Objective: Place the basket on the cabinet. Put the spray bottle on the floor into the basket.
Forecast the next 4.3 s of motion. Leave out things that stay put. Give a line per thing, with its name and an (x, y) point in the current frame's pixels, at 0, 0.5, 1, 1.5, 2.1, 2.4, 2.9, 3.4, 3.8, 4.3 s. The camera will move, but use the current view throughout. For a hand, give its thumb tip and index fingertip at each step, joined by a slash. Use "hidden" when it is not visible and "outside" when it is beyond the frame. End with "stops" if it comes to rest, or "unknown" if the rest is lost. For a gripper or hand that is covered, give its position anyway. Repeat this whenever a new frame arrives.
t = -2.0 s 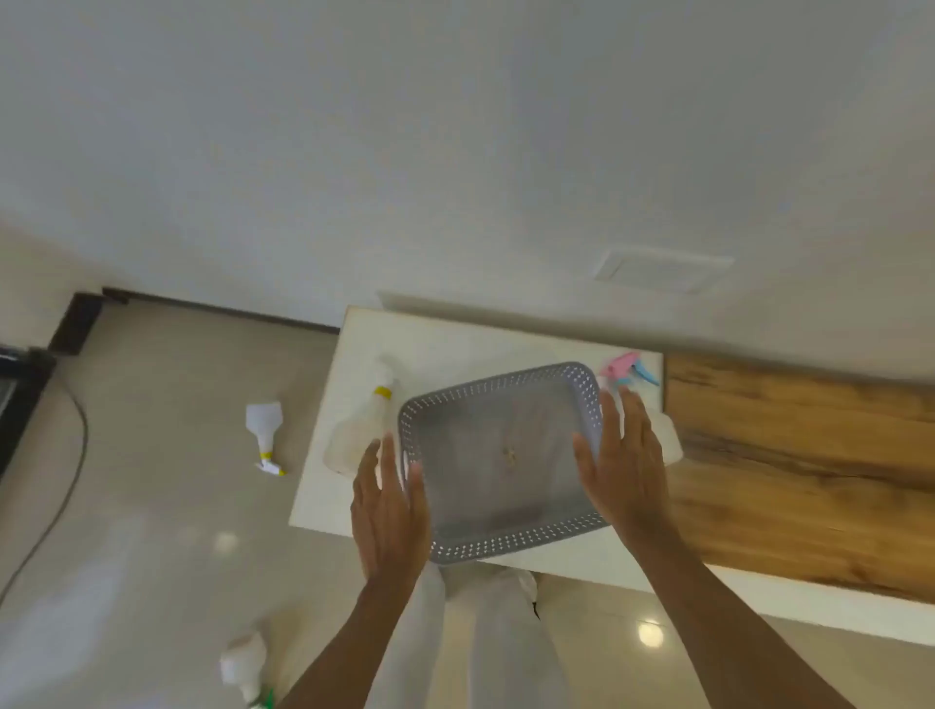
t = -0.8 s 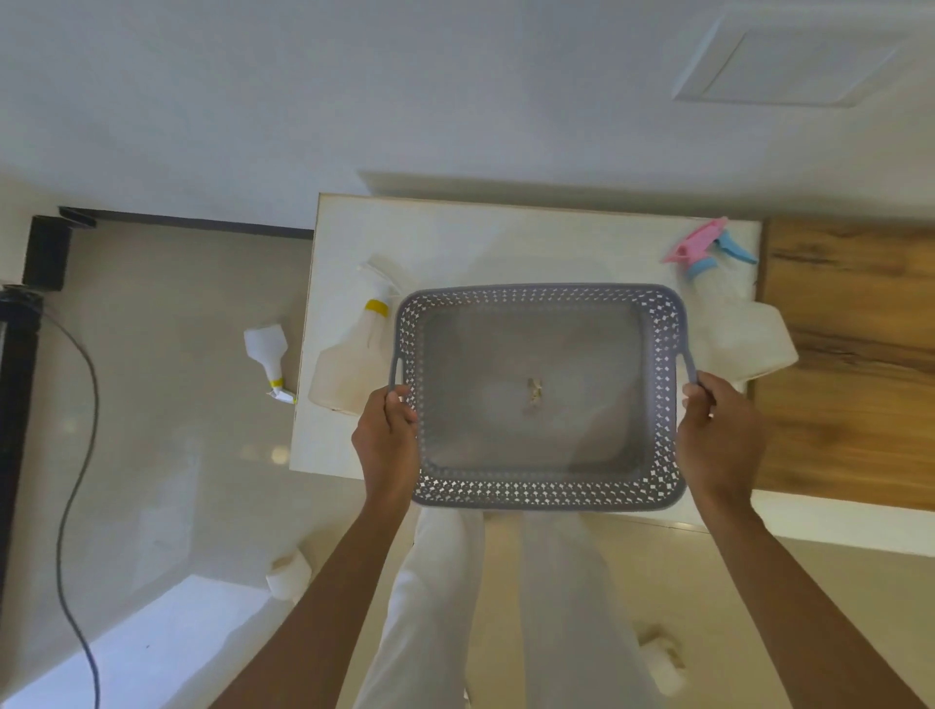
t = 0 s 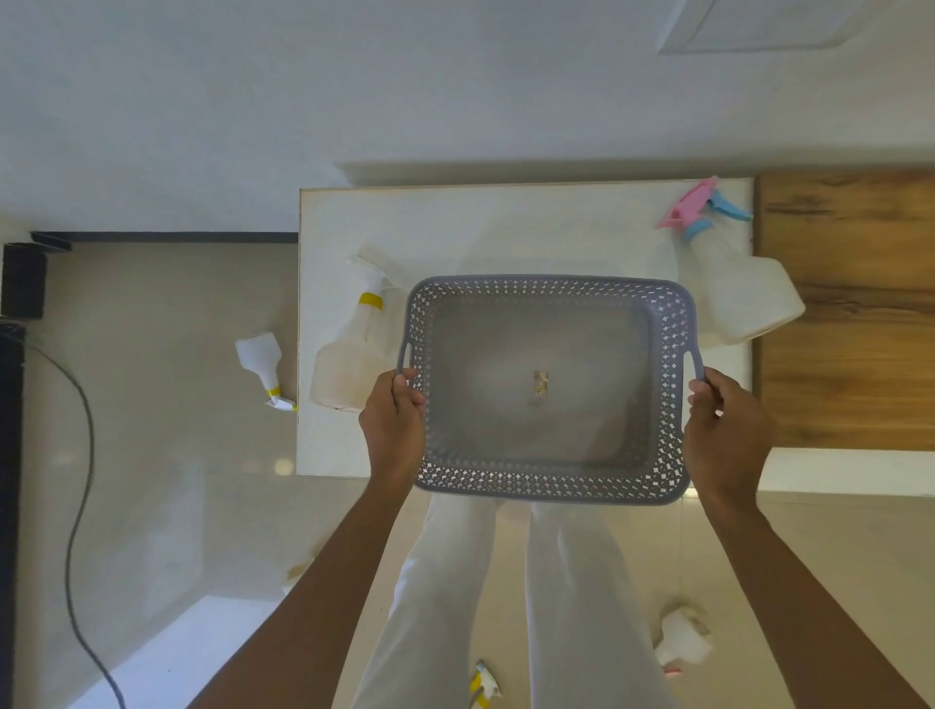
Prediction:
spray bottle with all-white head and yellow collar: (354, 352) (354, 352) (354, 352) (401, 322) (453, 326) stops
spray bottle with pink head and blue collar: (739, 281) (739, 281) (739, 281) (739, 281) (739, 281) (739, 281) (739, 281) (739, 281) (716, 256) (771, 302)
left hand: (391, 379)/(414, 376) (360, 385)/(353, 371) (350, 366)/(283, 335) (397, 366)/(337, 318) (450, 355)/(418, 311) (453, 356)/(431, 323) (467, 430)/(449, 383) (753, 317)/(731, 293) (739, 306)/(712, 285) (795, 366)/(690, 306)
right hand: (708, 383)/(701, 372) (726, 388)/(728, 374) (636, 380)/(643, 360) (365, 304)/(399, 257) (439, 339)/(455, 311) (434, 341)/(454, 316) (553, 342)/(574, 306) (716, 230)/(735, 204) (692, 243)/(723, 215) (742, 273)/(777, 223)

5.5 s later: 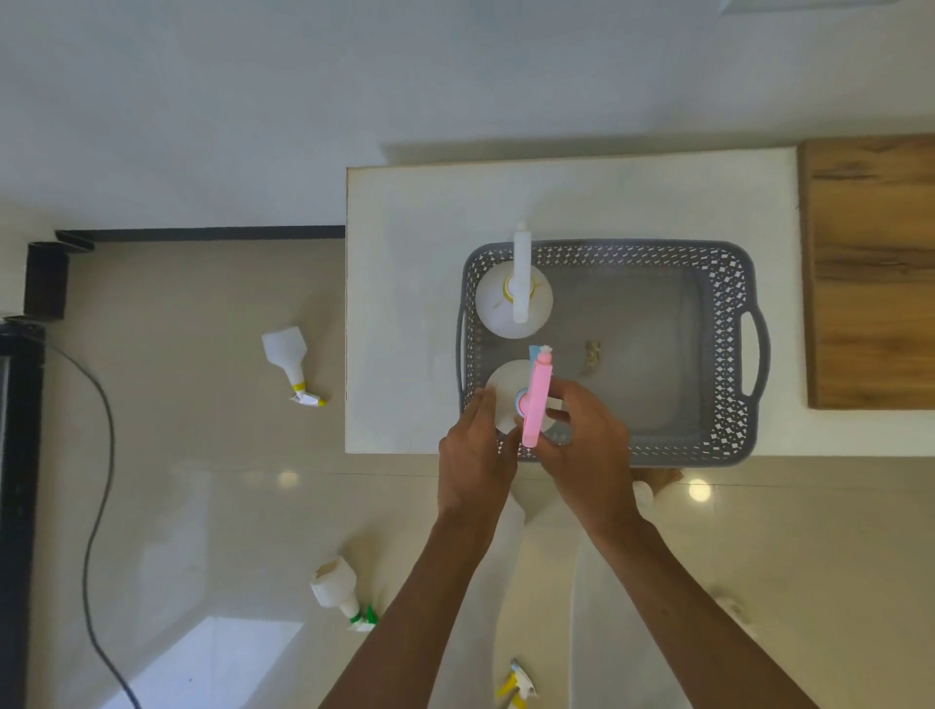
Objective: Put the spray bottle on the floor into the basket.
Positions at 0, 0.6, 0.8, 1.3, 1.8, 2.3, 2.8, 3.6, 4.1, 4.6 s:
spray bottle with blue head and pink collar: (735, 631) (735, 631) (735, 631) (735, 631) (742, 630) outside outside (710, 391) (623, 296) (608, 299)
left hand: (517, 428)/(495, 389) (817, 603)/(822, 581) outside (883, 651)/(877, 636) (836, 590)/(830, 590) (910, 624)/(892, 645) outside (696, 433)/(668, 342) (618, 332)/(578, 301) (604, 338)/(574, 308)
right hand: (515, 418)/(536, 392) (930, 572)/(931, 550) outside (806, 675)/(812, 673) (720, 611)/(758, 615) outside outside (744, 368)/(739, 333) (618, 298)/(630, 284) (601, 312)/(618, 284)

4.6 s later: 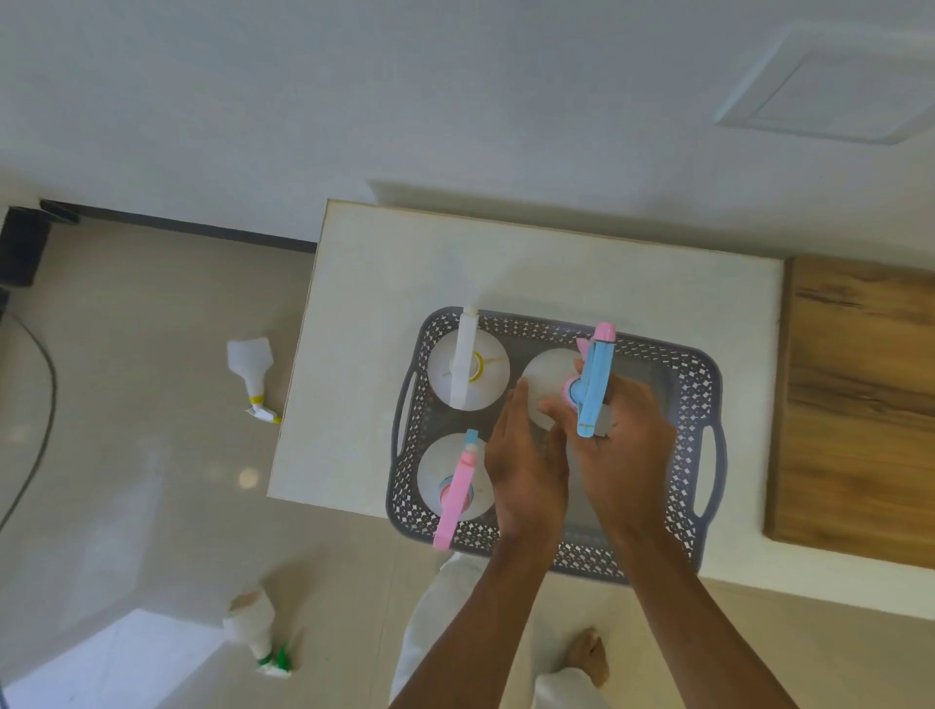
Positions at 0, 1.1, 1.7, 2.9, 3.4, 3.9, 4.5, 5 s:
spray bottle with yellow trigger and blue nozzle: outside outside outside outside (610, 579) (567, 491) (558, 500) (557, 512)
left hand: (553, 428)/(528, 389) outside outside outside (614, 698)/(533, 605) (557, 553)/(517, 488) (559, 566)/(523, 506) outside
right hand: (549, 405)/(572, 378) outside outside outside outside/(634, 674) (548, 548)/(581, 512) (551, 562)/(591, 512) outside/(416, 705)

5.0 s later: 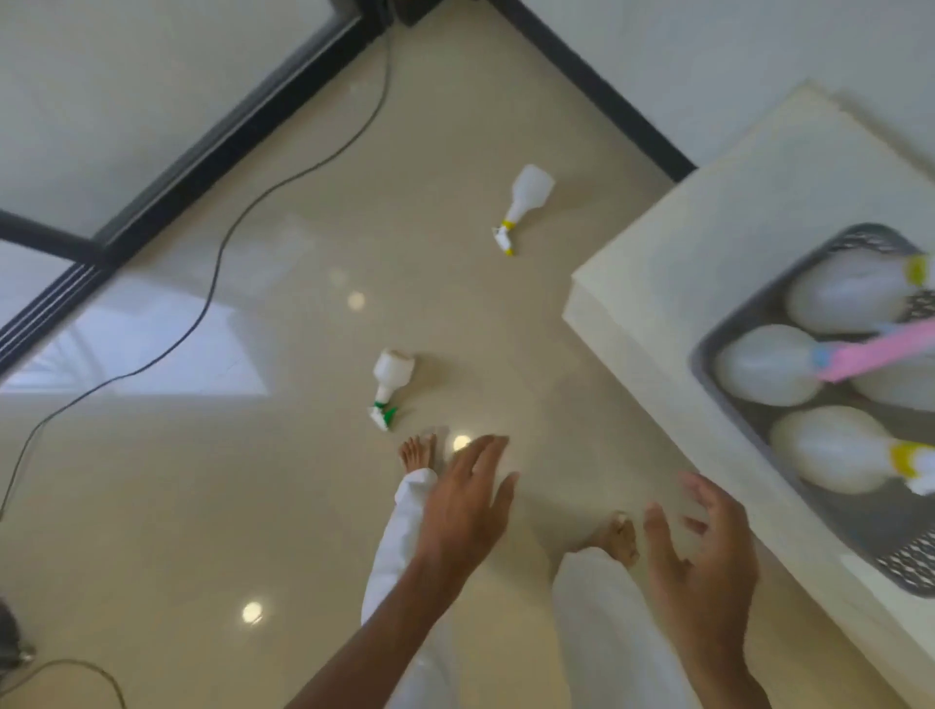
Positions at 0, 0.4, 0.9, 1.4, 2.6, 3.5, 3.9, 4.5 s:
spray bottle with green collar and trigger: (390, 379) (390, 379) (390, 379) (381, 358) outside outside outside outside
left hand: (498, 474)/(490, 443) (331, 400)/(327, 393) (364, 395)/(337, 380) (360, 364)/(352, 365) outside outside outside (584, 347)/(592, 320)
right hand: (636, 499)/(667, 472) (407, 390)/(412, 369) (387, 376)/(360, 361) (377, 375)/(389, 340) outside outside outside outside

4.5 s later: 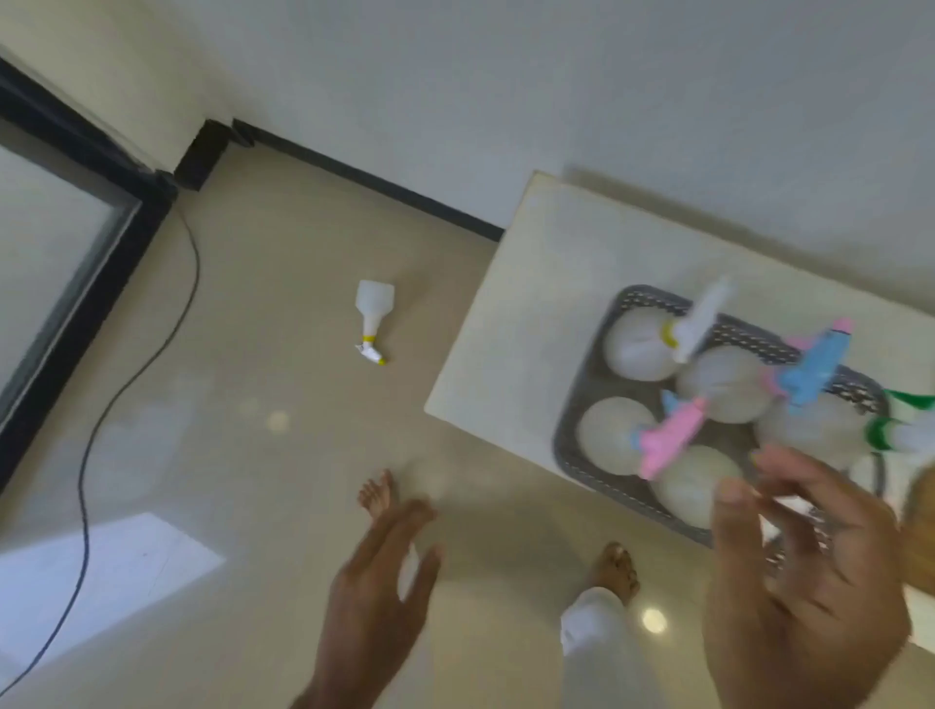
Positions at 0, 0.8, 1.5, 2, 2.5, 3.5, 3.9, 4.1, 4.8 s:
spray bottle with yellow collar and nozzle: (374, 310) (374, 310) (376, 318) (354, 333) (478, 557) (843, 537) (803, 515) (788, 514) (795, 518)
left hand: (438, 545)/(437, 509) (303, 316)/(288, 292) (331, 319)/(331, 318) (318, 294)/(317, 305) (491, 617)/(501, 558) (852, 623)/(812, 525) (820, 600)/(781, 515) (811, 597)/(780, 518) (703, 616)/(716, 585)
right hand: (734, 486)/(766, 457) (348, 316)/(327, 288) (377, 324)/(380, 301) (317, 325)/(364, 307) (506, 629)/(540, 563) (901, 573)/outside (848, 543)/(866, 531) (829, 541)/(851, 528) (827, 598)/(881, 581)

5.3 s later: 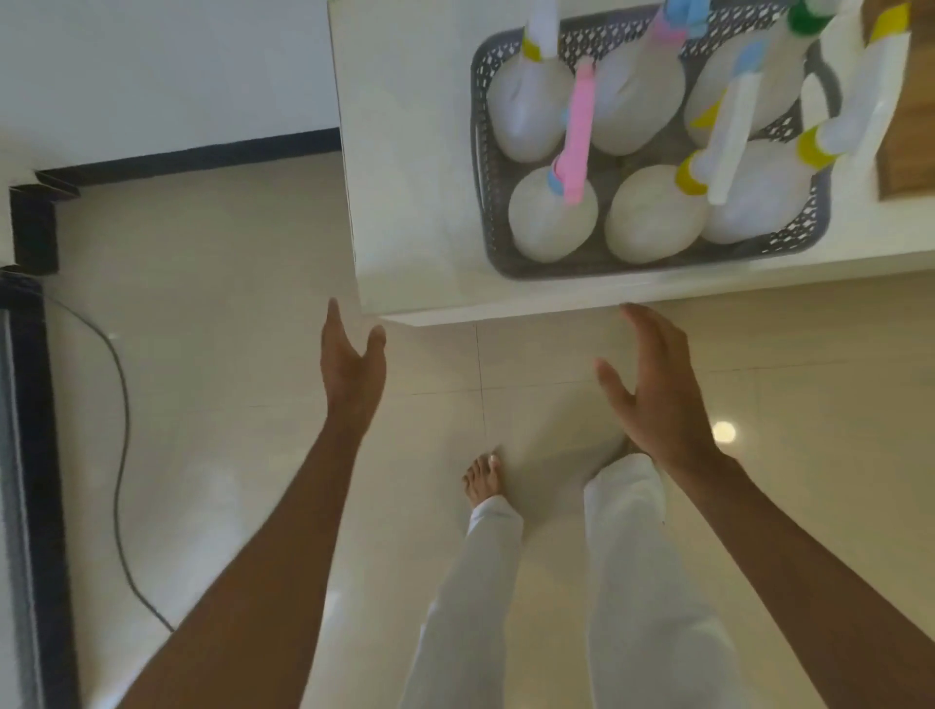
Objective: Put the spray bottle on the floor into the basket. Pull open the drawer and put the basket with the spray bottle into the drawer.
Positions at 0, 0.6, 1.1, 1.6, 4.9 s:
gray perforated plastic basket: (650, 146) (650, 146) (650, 146) (650, 146) (634, 170)
spray bottle with all-white head and yellow collar: (530, 95) (530, 95) (530, 95) (530, 95) (519, 111)
spray bottle with pink head and blue collar: (555, 202) (555, 202) (555, 202) (555, 202) (549, 230)
spray bottle with yellow trigger and blue nozzle: (663, 205) (663, 205) (663, 205) (663, 205) (657, 233)
spray bottle with green collar and trigger: (752, 73) (752, 73) (752, 73) hidden (764, 89)
spray bottle with yellow collar and nozzle: (770, 183) (770, 183) (770, 183) (770, 183) (779, 202)
white cabinet drawer: (570, 300) (566, 320) (606, 321) (612, 352) (637, 431)
left hand: (381, 335)/(342, 309) (404, 353)/(379, 309) (436, 361)/(381, 338) (565, 431)/(537, 376) (461, 169)/(491, 172)
right hand: (601, 361)/(621, 313) (596, 371)/(625, 305) (618, 374)/(650, 307) (628, 440)/(647, 368) unknown

